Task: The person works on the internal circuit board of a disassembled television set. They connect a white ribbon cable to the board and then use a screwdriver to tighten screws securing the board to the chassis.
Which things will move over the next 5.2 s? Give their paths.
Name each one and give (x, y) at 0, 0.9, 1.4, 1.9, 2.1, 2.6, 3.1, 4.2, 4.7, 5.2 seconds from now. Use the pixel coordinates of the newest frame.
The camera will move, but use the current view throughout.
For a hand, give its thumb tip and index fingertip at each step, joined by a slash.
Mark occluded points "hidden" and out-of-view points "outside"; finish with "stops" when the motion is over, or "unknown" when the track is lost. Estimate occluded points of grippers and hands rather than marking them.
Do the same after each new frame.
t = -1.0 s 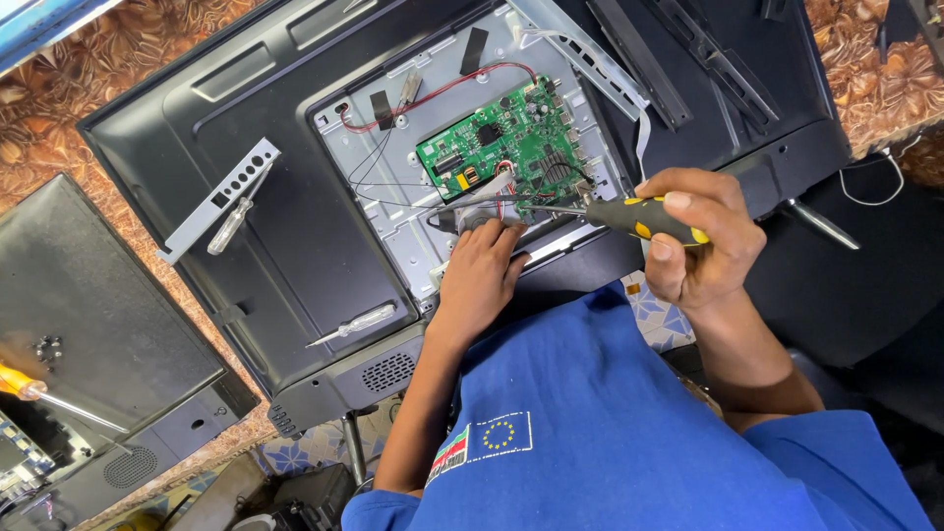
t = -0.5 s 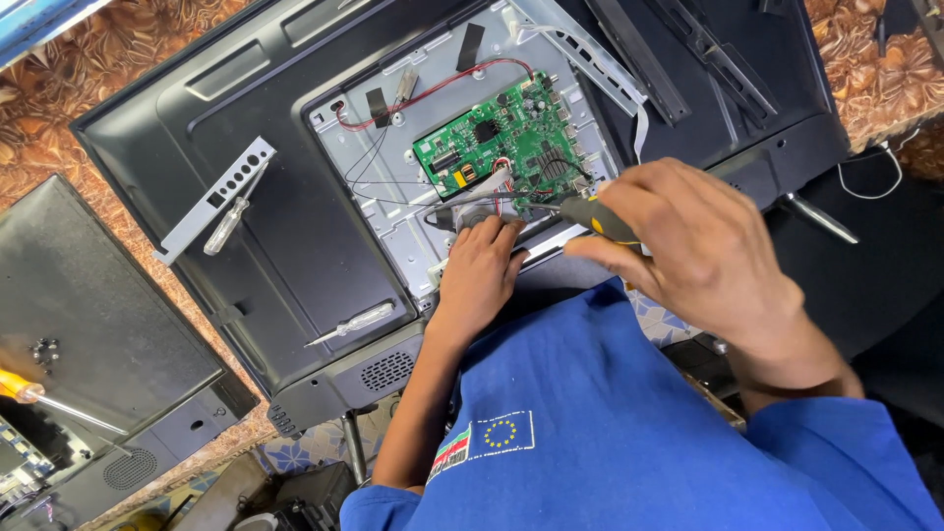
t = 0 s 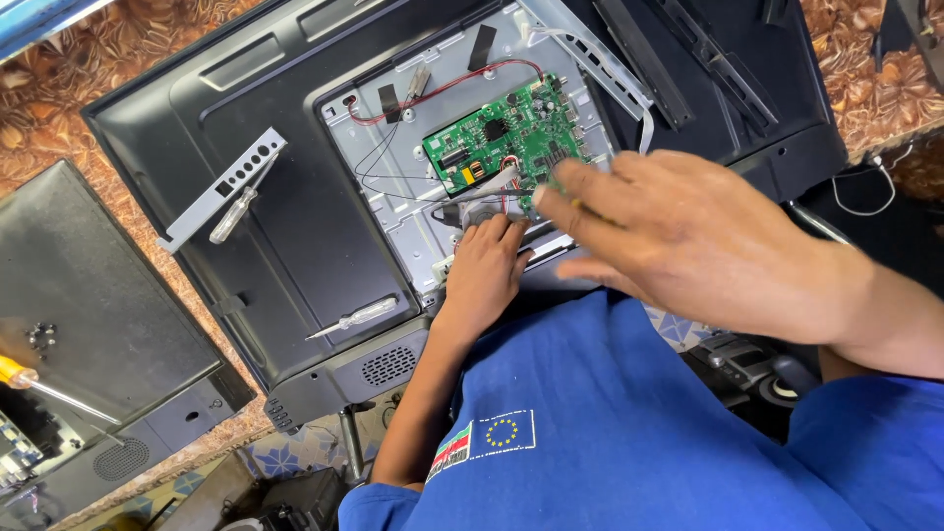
black and yellow screwdriver: (558, 204) (707, 170) (709, 167) (703, 170) (698, 175) (682, 178) (693, 183) (649, 211) (627, 216) (628, 209)
left hand: (530, 253)/(526, 229) (531, 252)/(527, 227) (531, 251)/(528, 226) (531, 252)/(527, 227) (530, 253)/(527, 227) (533, 252)/(530, 225) (534, 243)/(533, 239) (545, 232)/(538, 206) (561, 227)/(540, 209) (547, 223)/(540, 205)
right hand: (556, 276)/(544, 195) (743, 159)/(742, 161) (757, 156)/(754, 153) (752, 156)/(751, 162) (695, 190)/(757, 151) (711, 155)/(718, 153) (721, 208)/(691, 180) (625, 204)/(615, 189) (612, 203)/(604, 194) (614, 203)/(606, 194)

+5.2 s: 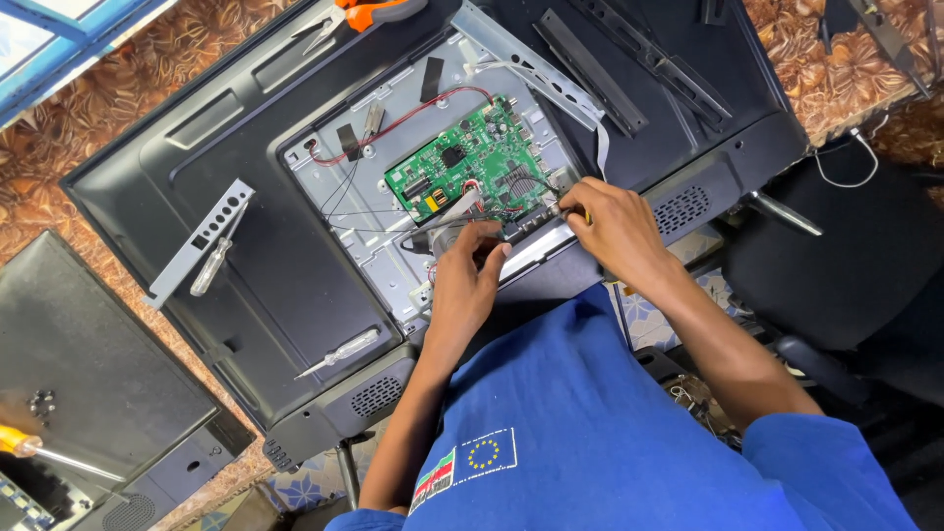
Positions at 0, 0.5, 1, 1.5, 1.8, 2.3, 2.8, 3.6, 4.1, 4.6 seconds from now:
black and yellow screwdriver: (588, 220) (592, 225) (593, 225) (591, 231) (590, 234) (603, 224) (620, 212) (668, 197) (655, 197) (647, 199)
left hand: (507, 245)/(500, 227) (509, 239)/(486, 247) (507, 246)/(491, 229) (502, 245)/(495, 236) (506, 241)/(499, 230) (508, 242)/(496, 232) (512, 251)/(509, 249) stops
right hand: (575, 215)/(565, 208) (576, 217)/(565, 209) (574, 216)/(567, 208) (576, 214)/(572, 211) (576, 217)/(573, 214) (574, 218)/(571, 209) (592, 201)/(582, 185) (752, 150)/(766, 126) (723, 164)/(739, 145) (719, 171)/(726, 153)

